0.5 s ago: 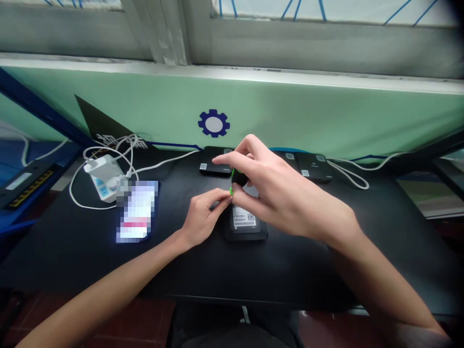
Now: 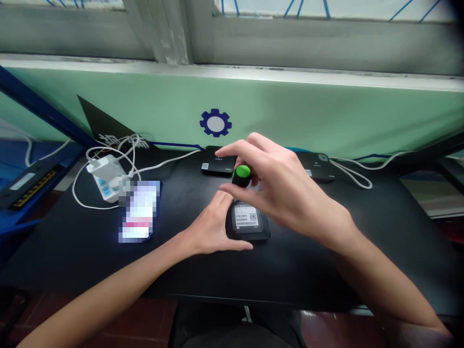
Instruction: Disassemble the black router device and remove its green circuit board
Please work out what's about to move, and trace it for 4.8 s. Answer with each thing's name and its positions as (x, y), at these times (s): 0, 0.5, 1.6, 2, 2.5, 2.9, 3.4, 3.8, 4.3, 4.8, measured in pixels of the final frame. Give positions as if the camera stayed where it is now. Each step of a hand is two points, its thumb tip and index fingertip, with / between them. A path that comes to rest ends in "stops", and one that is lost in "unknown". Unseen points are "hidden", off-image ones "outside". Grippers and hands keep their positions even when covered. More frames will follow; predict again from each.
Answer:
left hand: (252, 243)/(245, 190) (244, 245)/(245, 197) (244, 249)/(249, 194) (244, 249)/(248, 192) (242, 252)/(248, 192) stops
right hand: (230, 185)/(220, 159) (230, 185)/(225, 166) (218, 172)/(240, 179) (222, 181)/(242, 183) (227, 184)/(234, 182) (235, 184)/(243, 175) (227, 173)/(239, 173) (236, 186)/(233, 176) (235, 178)/(232, 175) (221, 180)/(241, 192)

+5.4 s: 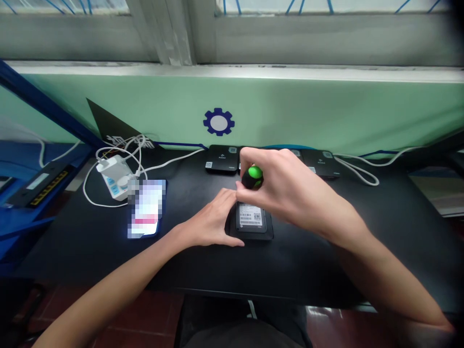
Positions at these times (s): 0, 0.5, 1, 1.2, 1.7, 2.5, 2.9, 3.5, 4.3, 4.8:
right hand: (244, 183)/(252, 184) (234, 175)/(247, 179) (240, 172)/(243, 177) (242, 179)/(239, 172) (227, 175)/(234, 178) (226, 173)/(244, 182) (238, 176)/(241, 178) (239, 182)/(246, 169) (236, 172)/(245, 172) (242, 179)/(243, 177)

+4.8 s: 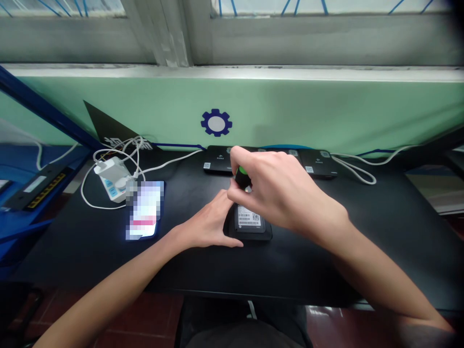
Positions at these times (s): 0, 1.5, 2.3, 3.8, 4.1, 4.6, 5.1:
right hand: (239, 179)/(240, 178) (223, 175)/(234, 178) (214, 178)/(230, 180) (230, 174)/(239, 175) (234, 174)/(239, 172) (232, 176)/(242, 180) (235, 177)/(239, 181)

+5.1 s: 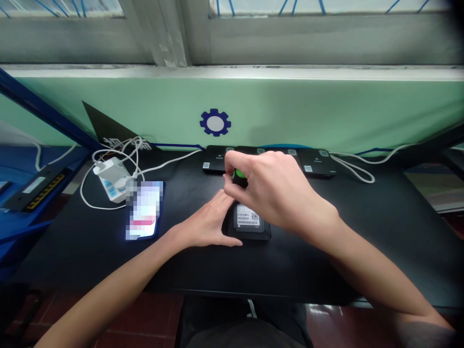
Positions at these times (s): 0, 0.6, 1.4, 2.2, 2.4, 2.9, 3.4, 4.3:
right hand: (233, 176)/(238, 181) (221, 176)/(238, 178) (235, 179)/(234, 177) (234, 175)/(231, 173) (235, 177)/(233, 173) (214, 176)/(235, 174) (237, 182)/(232, 177) (234, 182)/(231, 177)

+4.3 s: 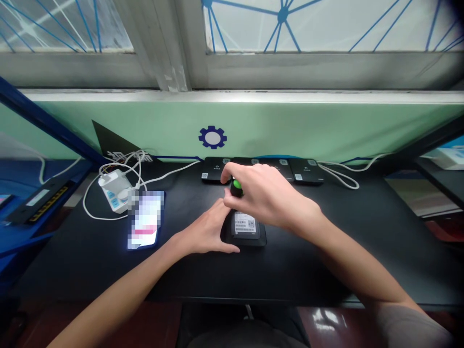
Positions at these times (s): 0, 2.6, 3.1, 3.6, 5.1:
right hand: (231, 191)/(228, 186) (231, 189)/(230, 190) (231, 188)/(234, 195) stops

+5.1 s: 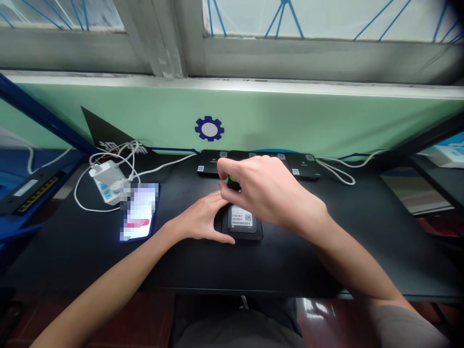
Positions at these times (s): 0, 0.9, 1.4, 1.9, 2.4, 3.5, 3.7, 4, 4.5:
right hand: (228, 181)/(230, 184) (229, 180)/(228, 185) (228, 183)/(217, 173) (222, 179)/(225, 185) (229, 182)/(226, 183) (233, 181)/(228, 176) (223, 176)/(234, 185) (232, 181)/(227, 177) (234, 180)/(237, 179)

